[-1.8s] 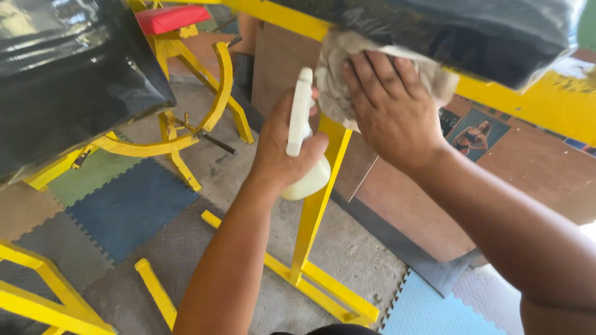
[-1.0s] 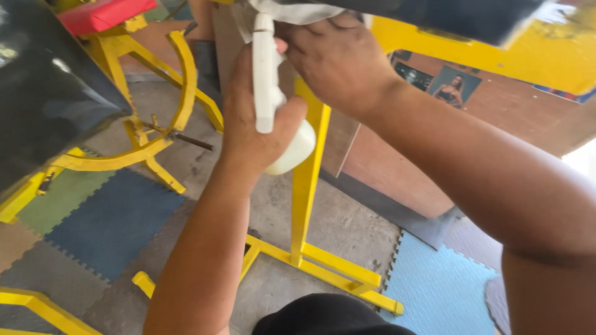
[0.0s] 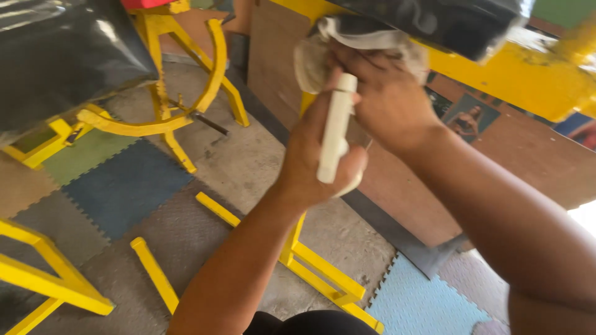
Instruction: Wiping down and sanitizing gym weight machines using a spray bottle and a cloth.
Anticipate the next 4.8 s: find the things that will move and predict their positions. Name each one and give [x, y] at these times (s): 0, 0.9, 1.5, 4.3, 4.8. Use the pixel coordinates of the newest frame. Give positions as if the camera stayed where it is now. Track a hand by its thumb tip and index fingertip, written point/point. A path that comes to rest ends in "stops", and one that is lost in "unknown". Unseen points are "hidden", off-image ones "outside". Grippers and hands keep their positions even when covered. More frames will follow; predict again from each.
white plastic spray bottle: [338, 144] [187, 102] [172, 89] outside outside
white cleaning cloth: [359, 48] outside outside hidden hidden
left hand: [353, 149]/[355, 97] [195, 80]/[171, 41] [175, 40]/[148, 12] outside outside
right hand: [351, 94]/[332, 60] [162, 1]/outside [167, 22]/outside unknown

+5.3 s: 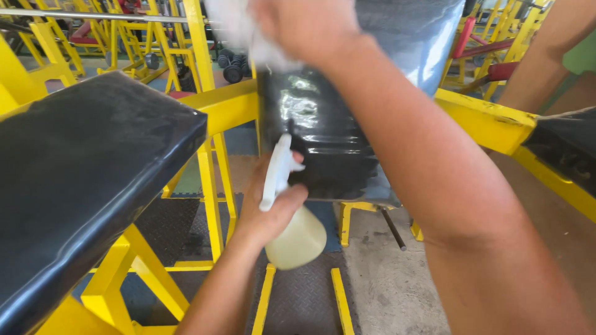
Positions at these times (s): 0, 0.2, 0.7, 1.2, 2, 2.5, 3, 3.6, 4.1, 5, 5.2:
white plastic spray bottle: [291, 209] [269, 237] [233, 259] [263, 257] [244, 284] [242, 260] [238, 274] [215, 262] [196, 215] [172, 227] [170, 231]
white cleaning cloth: hidden [265, 84] [259, 126] [344, 199] [275, 243] [277, 175] [279, 100] [223, 108] [220, 104] [196, 84] [171, 90]
left hand: [299, 189]/[297, 157] [279, 221]/[275, 192] [243, 237]/[233, 213] [272, 236]/[263, 210] [258, 260]/[247, 227] [255, 235]/[244, 201] [248, 250]/[238, 224] [224, 239]/[210, 212] [204, 194]/[187, 168] [185, 205]/[165, 175] [183, 212]/[162, 179]

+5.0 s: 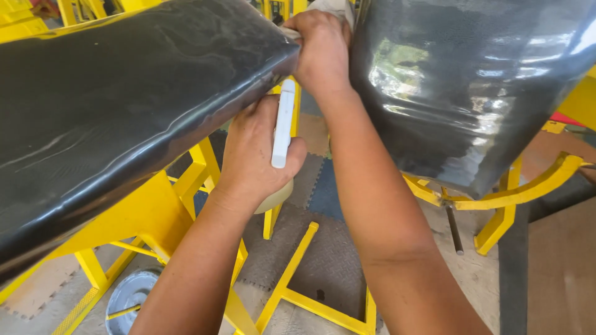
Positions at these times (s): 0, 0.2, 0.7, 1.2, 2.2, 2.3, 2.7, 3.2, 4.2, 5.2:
white plastic spray bottle: [278, 158] [278, 162] [260, 203] [221, 231] outside outside [111, 331] outside outside outside
white cleaning cloth: [326, 13] [303, 15] [307, 63] [247, 114] [131, 173] [107, 177] [200, 214] [101, 34] [47, 54] outside
left hand: [295, 140]/[283, 105] [294, 146]/[282, 108] [273, 188]/[251, 142] [234, 213]/[210, 172] [114, 318]/[70, 272] [102, 324]/[64, 273] [133, 319]/[111, 287] outside outside outside
right hand: [292, 39]/[288, 25] [297, 52]/[284, 40] [282, 88]/[287, 57] [227, 133]/[229, 113] [130, 198]/[105, 172] [118, 205]/[98, 175] [171, 249]/[185, 217] [142, 83]/[122, 11] [82, 105]/[33, 67] outside

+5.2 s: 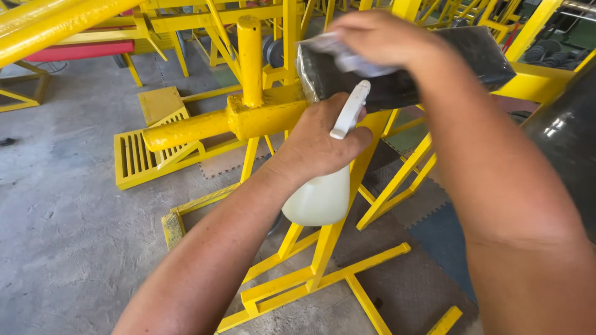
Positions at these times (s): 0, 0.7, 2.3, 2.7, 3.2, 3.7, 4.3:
white plastic spray bottle: [324, 163] [316, 159] [362, 160] [392, 152] [399, 145] [298, 179] [274, 140]
white cleaning cloth: [354, 56] [467, 40] [350, 29] [499, 4] [491, 34] [295, 67] [415, 99]
left hand: [362, 130]/[354, 116] [349, 135]/[351, 121] [376, 143]/[375, 107] [410, 141]/[410, 95] [414, 129]/[411, 102] [303, 158]/[297, 136] [288, 128]/[285, 106]
right hand: [341, 36]/[333, 35] [474, 44]/[476, 38] [357, 9]/[365, 15] outside [484, 55]/[504, 30] [312, 88]/[293, 67] [384, 113]/[383, 103]

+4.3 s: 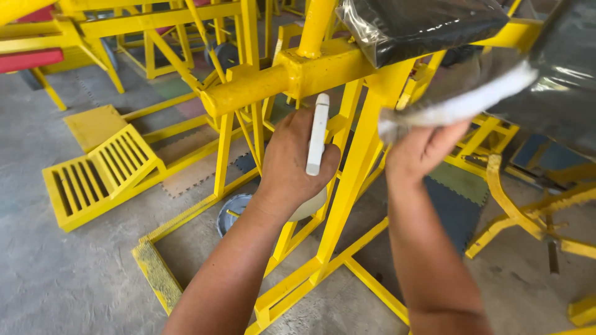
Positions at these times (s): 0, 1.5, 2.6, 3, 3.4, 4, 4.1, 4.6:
white plastic spray bottle: [311, 164] [335, 162] [369, 155] [373, 154] [373, 158] [375, 161] [375, 159] [368, 164]
white cleaning cloth: [456, 98] [348, 18] [381, 33] [386, 33] [393, 33] [383, 51] [391, 44] [430, 75]
left hand: [327, 148]/[318, 123] [355, 135]/[343, 103] [387, 142]/[373, 107] [389, 141]/[377, 107] [387, 146]/[376, 110] [390, 148]/[377, 113] stops
right hand: [418, 115]/[420, 105] [357, 34]/outside outside/[391, 2] [368, 37]/[397, 4] [369, 49]/[393, 16] [388, 23]/[389, 18] [382, 41]/[392, 24] [396, 99]/[434, 64]

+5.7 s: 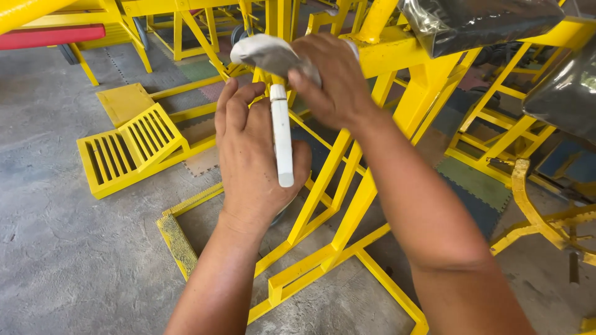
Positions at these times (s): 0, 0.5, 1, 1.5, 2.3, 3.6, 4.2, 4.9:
white plastic spray bottle: [283, 158] [287, 158] [282, 155] [282, 146] [306, 174] [367, 181] [374, 172] [350, 209]
white cleaning cloth: [279, 56] [307, 59] [322, 59] [303, 44] [360, 73] [390, 98] [379, 109] [364, 164]
left hand: [292, 142]/[278, 102] [304, 137]/[296, 96] [297, 140]/[291, 97] [298, 135]/[295, 91] [321, 158]/[310, 110] [377, 173]/[371, 145] [390, 172]/[400, 141] [358, 210]/[372, 190]
right hand: [289, 71]/[290, 46] [302, 107]/[309, 75] [353, 48]/[320, 39] [330, 24]/[308, 19] [364, 70]/[365, 64] [399, 117]/[392, 100] [395, 141]/[391, 119] [369, 185]/[364, 167]

